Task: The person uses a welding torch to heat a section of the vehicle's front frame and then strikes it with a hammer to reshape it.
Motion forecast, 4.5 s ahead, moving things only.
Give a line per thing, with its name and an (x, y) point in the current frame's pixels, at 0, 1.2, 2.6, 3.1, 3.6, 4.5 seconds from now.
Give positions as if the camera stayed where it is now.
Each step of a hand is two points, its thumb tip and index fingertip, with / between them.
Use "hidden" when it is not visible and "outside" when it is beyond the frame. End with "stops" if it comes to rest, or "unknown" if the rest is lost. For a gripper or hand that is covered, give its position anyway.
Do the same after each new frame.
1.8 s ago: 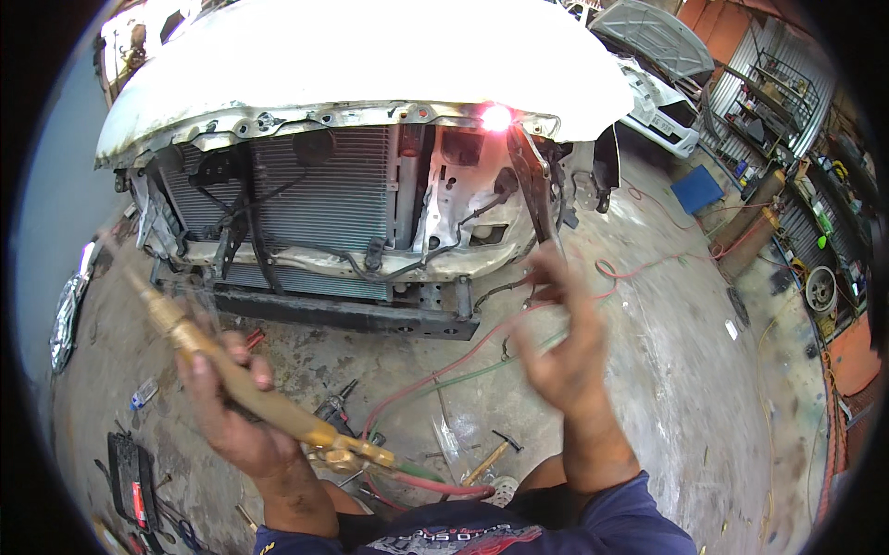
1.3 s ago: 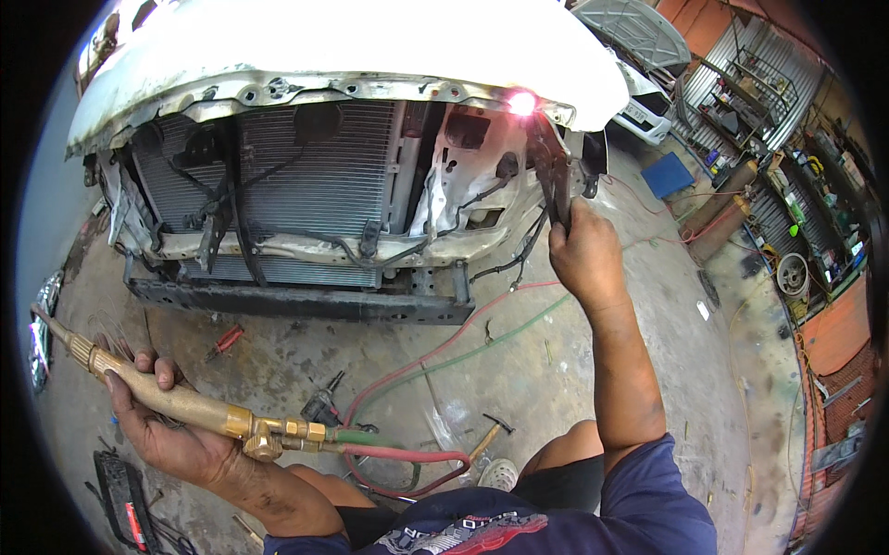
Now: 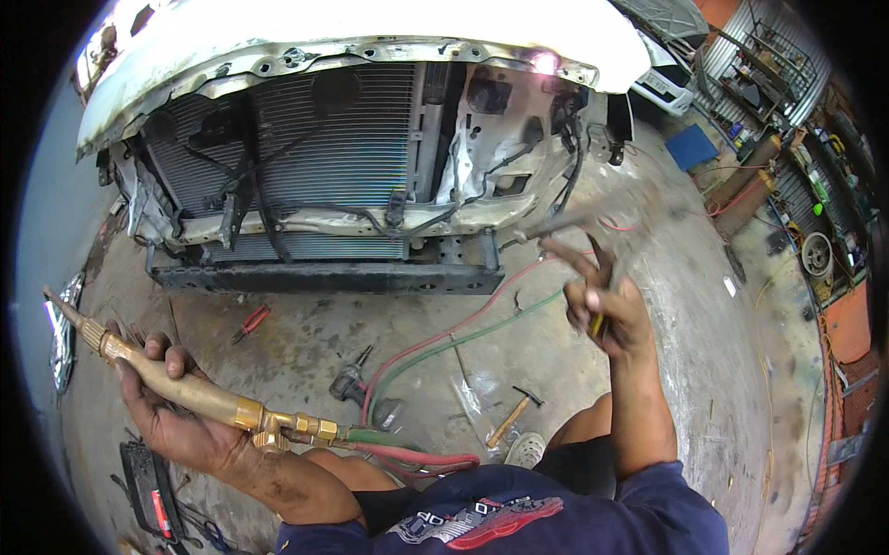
brass welding torch: (174, 386) (179, 377) (181, 365) (183, 363) (185, 361) (182, 401)
locking pliers with yellow lever: (600, 250) (491, 178) (485, 150) (505, 152) (504, 180) (499, 376)
bundle of filler wire with green lighter: hidden (140, 329) (145, 316) (146, 310) hidden hidden
left hand: (117, 366)/(120, 326) (124, 359)/(125, 317) (130, 345)/(132, 307) (133, 345)/(134, 303) (130, 340)/(134, 303) (128, 364)/(128, 311)
right hand: (585, 293)/(573, 220) (468, 185)/(455, 202) (463, 179)/(458, 180) (483, 177)/(474, 174) (492, 218)/(502, 231) (503, 426)/(509, 430)

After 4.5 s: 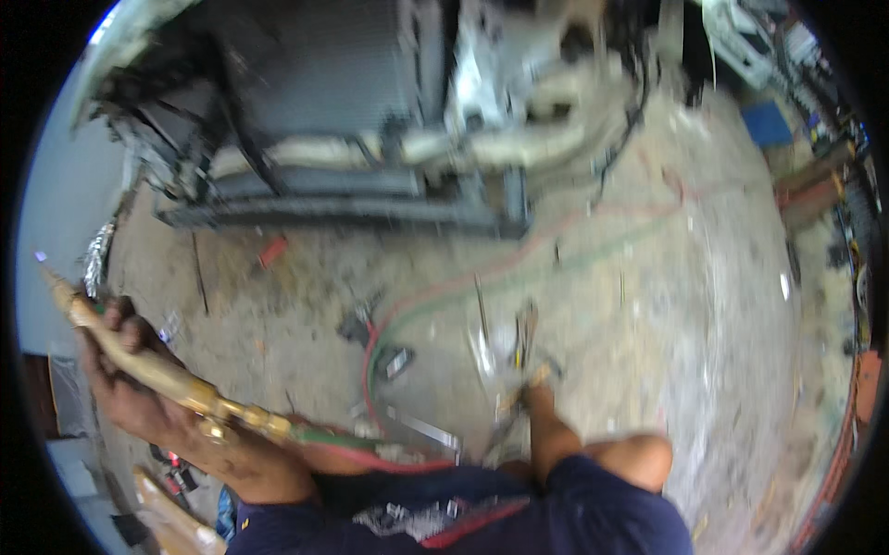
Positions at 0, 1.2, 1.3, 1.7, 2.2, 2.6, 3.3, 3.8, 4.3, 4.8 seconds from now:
brass welding torch: (142, 364) (142, 341) (143, 343) (142, 343) (144, 344) (142, 344) (142, 338) (142, 343) stops
wooden-handled body hammer: (536, 380) outside hidden hidden outside outside outside outside (518, 55) (509, 64)
right hand: (525, 387)/(529, 392) (667, 82)/outside unknown

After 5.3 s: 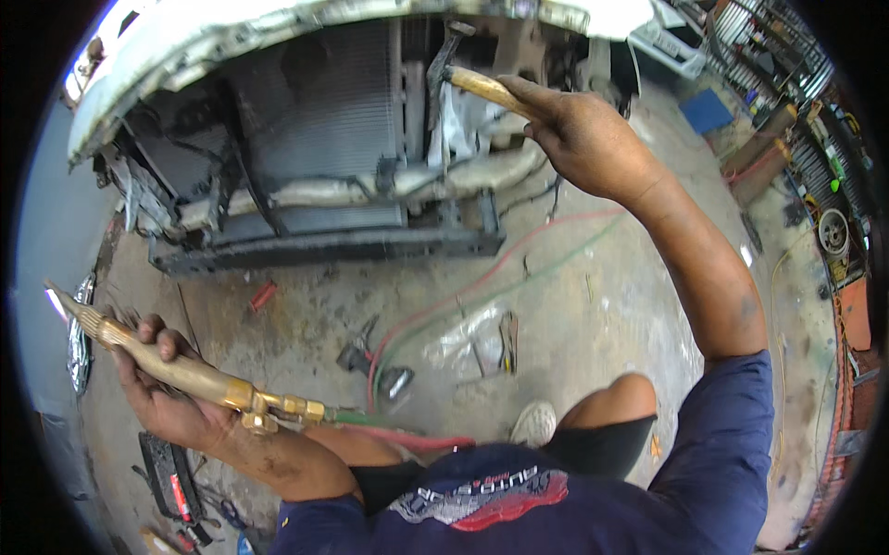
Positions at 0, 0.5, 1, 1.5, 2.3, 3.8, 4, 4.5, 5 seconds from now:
brass welding torch: (172, 370) (163, 405) (180, 366) (178, 358) (171, 356) stops
locking pliers with yellow lever: (507, 343) (507, 343) (508, 335) (612, 220) (438, 100) (468, 63) (466, 62) (448, 73) (451, 72)
wooden-handled body hammer: (495, 92) (541, 325) (574, 352) stops
bundle of filler wire with green lighter: (128, 321) (128, 317) (144, 318) (141, 308) (135, 306) stops
left hand: (114, 359)/(112, 314) (102, 357)/(104, 322) (126, 347)/(124, 304) (127, 342)/(124, 299) (124, 347)/(122, 305) (121, 360)/(114, 313) (120, 357)/(113, 312) stops
right hand: (538, 137)/(508, 95) (551, 353)/(556, 351) (495, 352)/(498, 354) (570, 265)/(581, 233) (428, 196)/(428, 116) (468, 149)/(459, 109) (466, 150)/(455, 109) (455, 168)/(444, 114) (448, 166)/(440, 106)

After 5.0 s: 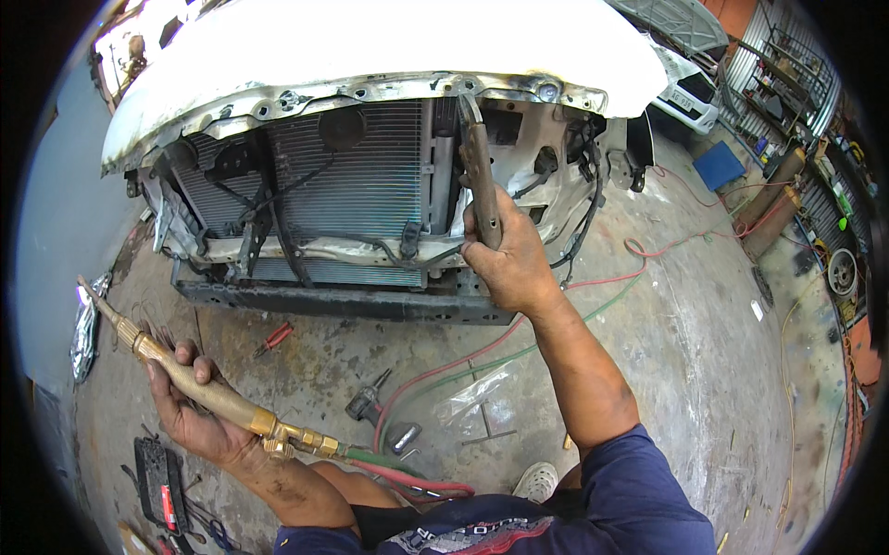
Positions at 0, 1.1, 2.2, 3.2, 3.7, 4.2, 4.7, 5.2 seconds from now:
brass welding torch: (196, 386) (192, 394) (196, 390) (367, 326) (590, 277) (598, 256) (583, 246) (579, 247)
locking pliers with yellow lever: (479, 169) (485, 158) (480, 165) (494, 192) stops
bundle of filler wire with green lighter: (164, 334) (158, 343) (163, 339) (351, 284) (550, 286) (398, 248) (408, 245) (408, 246)
left hand: (149, 370)/(149, 330) (147, 380)/(143, 336) (151, 373)/(148, 328) (395, 363)/(333, 261) (585, 310)/(533, 228) (397, 271)/(387, 230) (408, 267)/(400, 230) (409, 268)/(402, 231)
right hand: (471, 247)/(467, 188) (477, 237)/(474, 206) (461, 218)/(472, 201) (512, 512)/(466, 418) (608, 457)/(605, 418) (627, 415)/(628, 388) (615, 402)/(615, 380) (609, 402)/(609, 378)

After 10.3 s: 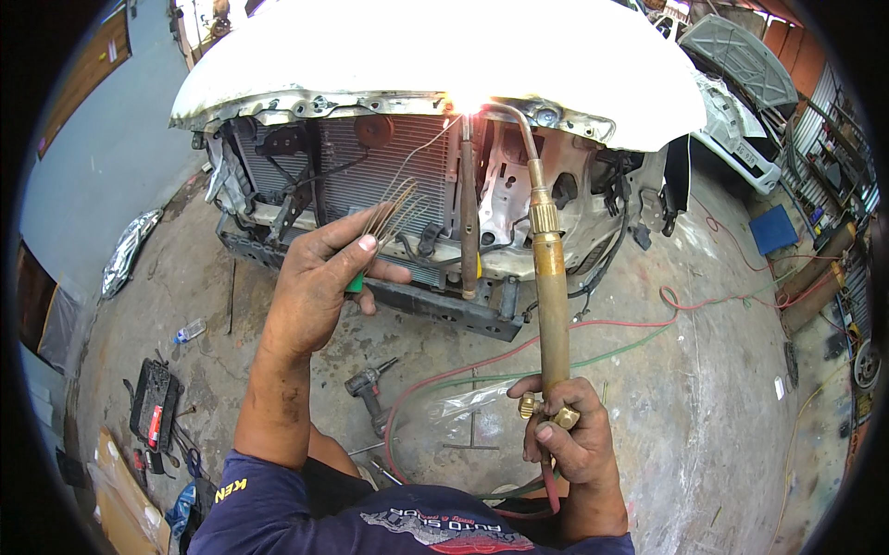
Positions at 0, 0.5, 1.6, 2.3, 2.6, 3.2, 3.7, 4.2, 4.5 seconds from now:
brass welding torch: (550, 273) (550, 274) (543, 274) (536, 277) (535, 278) (530, 281) stops
right hand: (540, 427)/(545, 405) (541, 428)/(545, 406) (526, 427)/(536, 408) (512, 426)/(523, 407) (508, 426)/(521, 408) (499, 424)/(513, 407) stops

